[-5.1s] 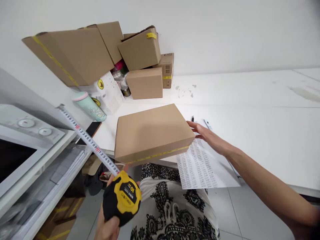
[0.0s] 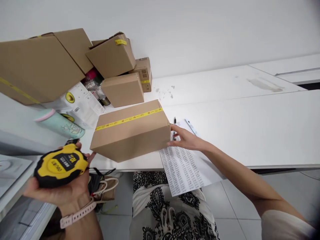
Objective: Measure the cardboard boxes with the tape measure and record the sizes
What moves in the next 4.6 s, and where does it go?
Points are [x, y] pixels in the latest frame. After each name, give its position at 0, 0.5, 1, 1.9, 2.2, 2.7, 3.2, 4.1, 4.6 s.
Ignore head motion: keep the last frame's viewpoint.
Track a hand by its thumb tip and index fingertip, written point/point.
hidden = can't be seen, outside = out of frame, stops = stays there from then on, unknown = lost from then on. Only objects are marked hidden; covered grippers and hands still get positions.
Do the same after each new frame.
yellow and black tape measure: [61, 167] [80, 119] [107, 101] [120, 103] stops
cardboard box with yellow tape stripe: [132, 131] [129, 117] [128, 113] stops
black and clear pen: [175, 124] [175, 124] [174, 132] [188, 114] [193, 121] [193, 112] stops
left hand: [36, 174]/[60, 149] [72, 115]/[79, 110] [118, 106]/[93, 85] [179, 139]/[180, 128] [179, 145]/[181, 131] [178, 145]/[180, 132] unknown
right hand: [167, 144]/[161, 126] [151, 100]/[159, 108] [172, 128]/[175, 127] [180, 114]/[180, 115] [179, 120]/[180, 120] [179, 120]/[183, 122] [179, 120]/[183, 122] stops

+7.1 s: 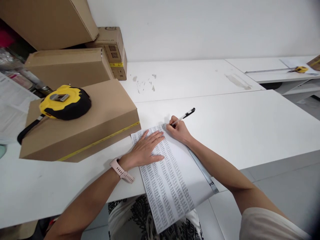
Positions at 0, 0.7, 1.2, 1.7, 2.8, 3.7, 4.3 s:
yellow and black tape measure: [65, 103] [65, 103] [65, 103] [65, 103] [65, 103] [61, 106] [58, 108]
black and clear pen: [182, 117] [182, 118] [183, 118] [182, 118] [182, 117] [177, 143] [177, 143]
right hand: [167, 126]/[171, 127] [167, 126]/[172, 127] [167, 126]/[172, 127] [168, 126]/[172, 126] [168, 124]/[173, 125] [179, 123]/[170, 113] [192, 113]/[186, 109]

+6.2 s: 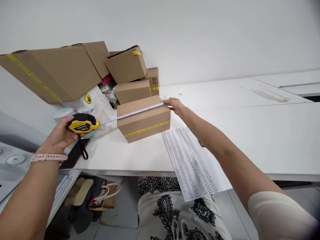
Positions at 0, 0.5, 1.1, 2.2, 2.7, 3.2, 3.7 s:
yellow and black tape measure: [83, 123] [85, 123] [87, 124] [173, 158] [175, 163] [179, 162] [128, 169]
right hand: [162, 101]/[169, 101] [160, 100]/[164, 100] [160, 102]/[163, 101] [143, 98]/[144, 97] [143, 99]/[143, 101] [143, 100]/[143, 102] [173, 91]/[169, 95]

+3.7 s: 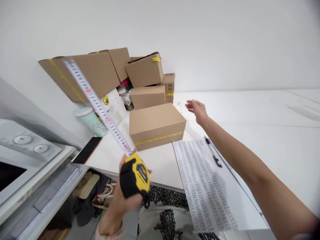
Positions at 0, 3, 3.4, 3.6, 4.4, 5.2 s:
yellow and black tape measure: [135, 177] [209, 227] [167, 152] [152, 118] [149, 113] [149, 113]
black and clear pen: [213, 152] [213, 152] [213, 152] [213, 152] [236, 136] [225, 132]
left hand: [143, 193]/[131, 155] outside/[190, 173] [187, 175]/[158, 121] [169, 133]/[153, 100] [189, 138]/[184, 125] [215, 171]/[210, 154]
right hand: [190, 99]/[185, 103] [172, 93]/[176, 99] [211, 132]/[208, 135] [215, 138]/[218, 140] [224, 129]/[221, 135] [205, 138]/[209, 141]

